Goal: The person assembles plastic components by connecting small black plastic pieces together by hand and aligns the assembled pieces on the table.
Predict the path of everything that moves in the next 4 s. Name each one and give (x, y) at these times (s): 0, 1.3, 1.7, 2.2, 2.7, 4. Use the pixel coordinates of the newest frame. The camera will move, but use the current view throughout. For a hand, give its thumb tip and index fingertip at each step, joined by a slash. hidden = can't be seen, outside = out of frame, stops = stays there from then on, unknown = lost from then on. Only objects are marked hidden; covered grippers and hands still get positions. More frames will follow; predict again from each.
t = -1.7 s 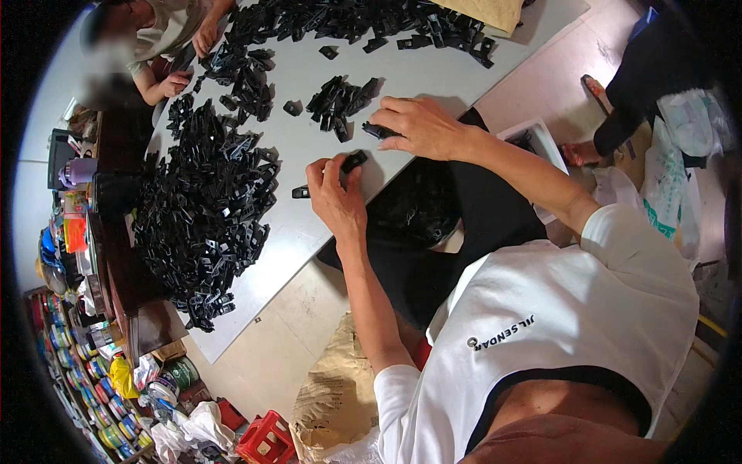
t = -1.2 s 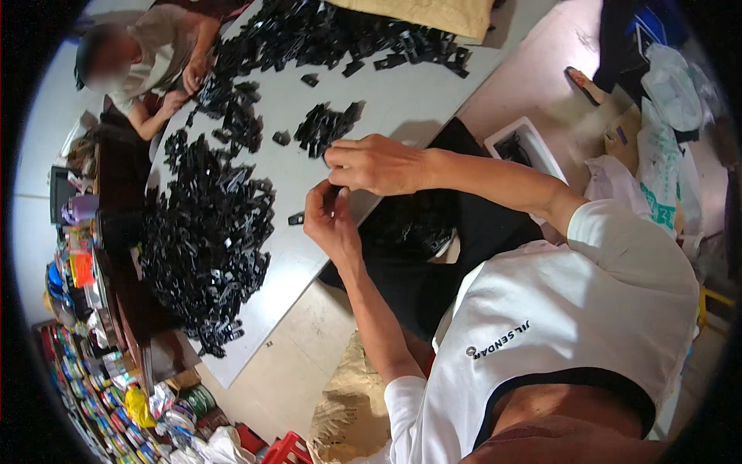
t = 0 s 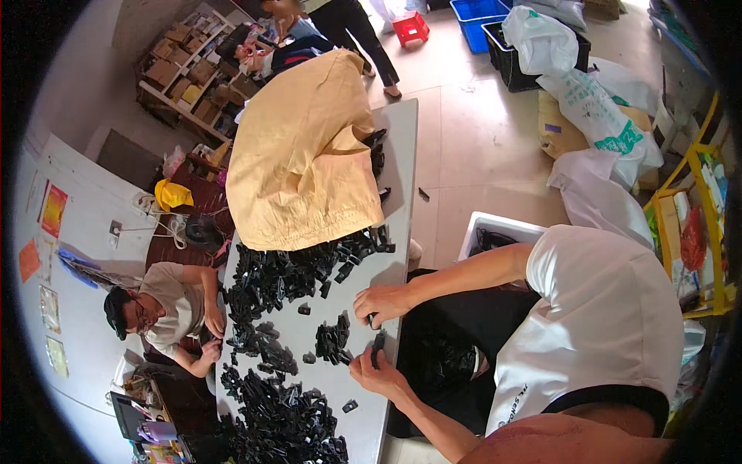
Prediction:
small black plastic piece: (371, 318) (378, 342) hidden hidden hidden hidden
small black plastic piece: hidden hidden hidden (342, 333) (365, 304) (356, 327)
left hand: (383, 356)/(370, 349) (384, 354)/(371, 350) (371, 373)/(356, 368) (350, 377)/(338, 370) (347, 311)/(337, 313) (358, 354)/(346, 349)
right hand: (374, 329)/(368, 322) (387, 338)/(377, 333) (365, 341)/(359, 341) (350, 341)/(340, 338) (374, 304)/(362, 301) (363, 327)/(351, 325)

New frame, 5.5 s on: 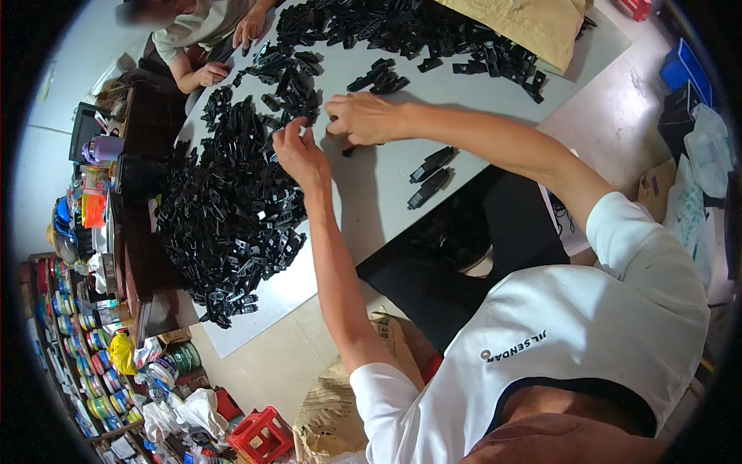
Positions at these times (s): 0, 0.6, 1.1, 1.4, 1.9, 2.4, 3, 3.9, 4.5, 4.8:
long black plastic clip: hidden (314, 119) (339, 165) (375, 157) (373, 160) (375, 162) (406, 170) stops
long black plastic clip: hidden hidden hidden hidden hidden hidden hidden (348, 108) (386, 134) (385, 137)
small black plastic piece: (350, 150) (374, 134) (374, 127) (372, 132) (388, 137) (389, 149) hidden hidden hidden hidden
left hand: (312, 135)/(306, 120) (311, 133)/(303, 116) (345, 164)/(336, 157) (370, 168)/(360, 155) (369, 170)/(359, 159) (374, 172)/(364, 159) (329, 166)/(317, 152) (340, 127)/(343, 118) (370, 145)/(368, 130) (374, 154)/(370, 138)
right hand: (347, 132)/(343, 126) (364, 112)/(355, 107) (381, 137)/(364, 135) (376, 138)/(362, 134) (393, 143)/(377, 135) (399, 149)/(392, 137) (380, 115)/(384, 101) (391, 123)/(385, 121) (399, 117)/(397, 113) (400, 129)/(396, 114)

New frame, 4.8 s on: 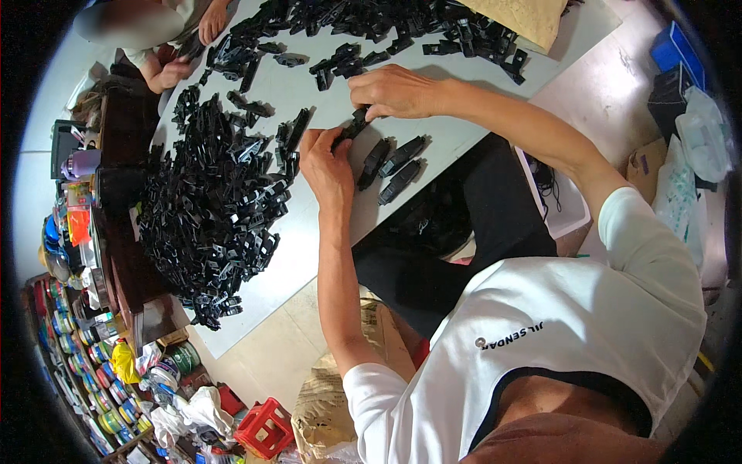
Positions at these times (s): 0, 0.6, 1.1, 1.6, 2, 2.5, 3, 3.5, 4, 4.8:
long black plastic clip: (351, 129) (382, 141) stops
long black plastic clip: hidden (305, 112) (337, 128) (335, 133) (341, 131) (353, 141) (368, 135) stops
long black plastic clip: (298, 128) (298, 128) (298, 128) (298, 128) (298, 128) (298, 128) (334, 112) (339, 124) stops
small black plastic piece: hidden hidden (331, 101) (364, 88) (357, 113) hidden hidden hidden hidden hidden
small black plastic piece: hidden hidden hidden hidden hidden hidden (340, 70) (332, 106) (350, 108) (353, 108)
left hand: (343, 145)/(337, 130) (302, 126)/(293, 115) (329, 141)/(315, 119) (328, 146)/(316, 134) (335, 146)/(328, 135) (327, 144)/(321, 135) (332, 125)/(325, 109) (324, 105)/(317, 103) (333, 141)/(326, 130) (335, 139)/(330, 126)
right hand: (368, 118)/(363, 102) (334, 92)/(331, 87) (333, 117)/(329, 105) (368, 97)/(360, 85) (364, 116)/(361, 104) (367, 122)/(366, 112) (367, 76)/(351, 75) (341, 108)/(332, 91) (361, 110)/(353, 101) (362, 109)/(355, 98)

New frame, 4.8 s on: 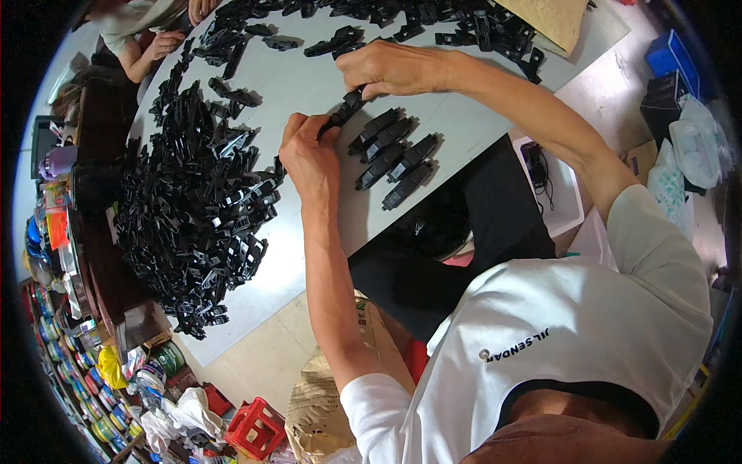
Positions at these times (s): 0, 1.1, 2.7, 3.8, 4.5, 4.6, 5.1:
long black plastic clip: (340, 116) (374, 118) stops
long black plastic clip: hidden (304, 111) (327, 105) (354, 115) stops
long black plastic clip: hidden hidden hidden (298, 72) (321, 88) (323, 89) (354, 99)
long black plastic clip: hidden hidden hidden hidden (241, 97) (241, 97) (270, 97)
small black plastic piece: hidden (308, 83) (340, 90) hidden hidden hidden hidden
left hand: (331, 133)/(326, 118) (306, 123)/(294, 98) (319, 120)/(310, 108) (290, 69)/(282, 51) (312, 107)/(305, 93) (312, 107)/(308, 92) (253, 104)/(244, 94)
right hand: (364, 100)/(357, 88) (304, 76)/(301, 71) (348, 95)/(343, 83) (348, 72)/(327, 66) (340, 73)/(330, 64) (342, 76)/(332, 66) (353, 61)/(354, 51)

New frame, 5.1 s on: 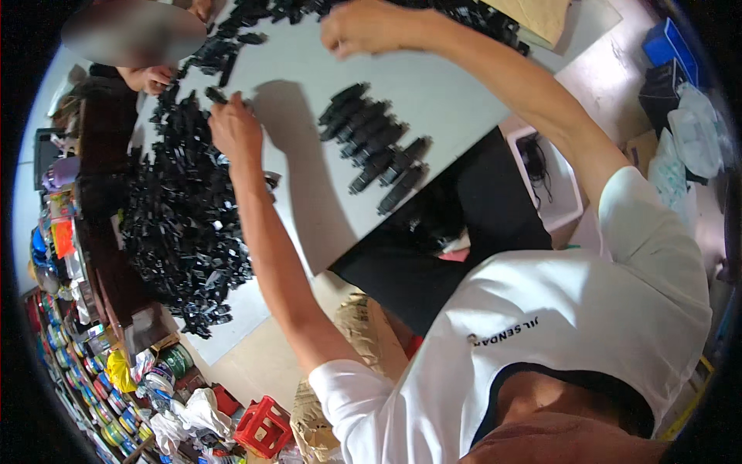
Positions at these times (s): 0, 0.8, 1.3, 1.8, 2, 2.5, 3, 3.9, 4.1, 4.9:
long black plastic clip: (401, 189) (401, 189) (401, 189) (401, 189) (401, 189) (431, 183) hidden hidden hidden hidden
long black plastic clip: (260, 109) (308, 108) (306, 109) (302, 108) (308, 104) hidden hidden hidden hidden hidden
small black plastic piece: hidden (348, 60) (301, 89) (317, 91) (319, 91) hidden hidden hidden hidden hidden
left hand: (245, 116)/(237, 107) (302, 122)/(294, 107) (296, 89)/(293, 88) (299, 122)/(290, 111) (304, 119)/(296, 107) (395, 215)/(432, 215) (372, 222)/(403, 190) (399, 196)/(369, 179) (404, 221)/(380, 200) (305, 134)/(288, 116)
right hand: (337, 69)/(337, 59) (353, 59)/(338, 51) (291, 85)/(284, 90) (323, 89)/(321, 73) (328, 90)/(327, 75) (327, 139)/(316, 128) (397, 224)/(376, 210) (396, 200)/(378, 182) (420, 220)/(408, 207) (360, 69)/(340, 54)

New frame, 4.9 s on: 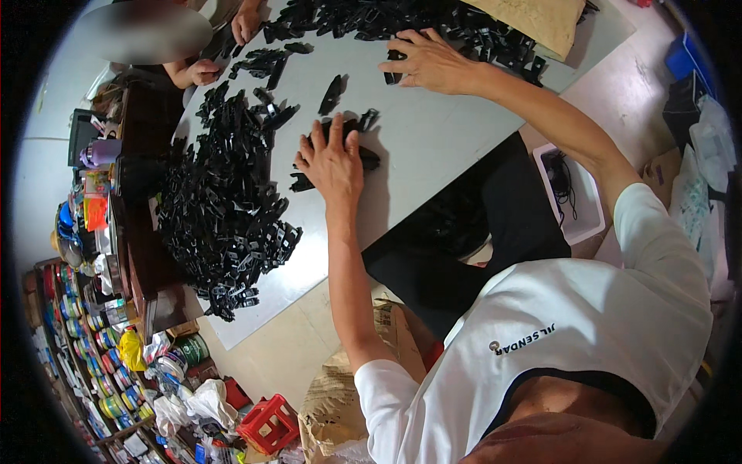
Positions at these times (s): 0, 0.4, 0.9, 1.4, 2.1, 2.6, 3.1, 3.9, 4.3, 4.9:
long black plastic clip: hidden hidden hidden (309, 199) (385, 170) (395, 175) (393, 179) (414, 187) stops
long black plastic clip: hidden hidden hidden hidden (303, 187) (303, 187) (303, 187) (354, 173) (378, 165) (377, 164)
small black plastic piece: hidden hidden hidden hidden (410, 143) (419, 138) (407, 169) hidden hidden hidden
small black plastic piece: hidden hidden hidden hidden (370, 98) (370, 98) (370, 98) (370, 98) (375, 142) (394, 138)
left hand: (349, 133)/(334, 116) (333, 110)/(325, 91) (289, 121)/(264, 103) (304, 205)/(291, 185) (367, 185)/(366, 169) (384, 188)/(386, 166) (392, 189)/(384, 178) (356, 186)/(339, 174) (369, 177)/(361, 162) (370, 178)/(361, 166)
right hand: (400, 79)/(383, 65) (374, 90)/(368, 84) (409, 120)/(402, 119) (359, 175)/(363, 172) (418, 148)/(412, 139) (424, 150)/(422, 131) (417, 175)/(419, 162) (407, 105)/(399, 102) (378, 148)/(368, 141) (398, 144)/(387, 133)

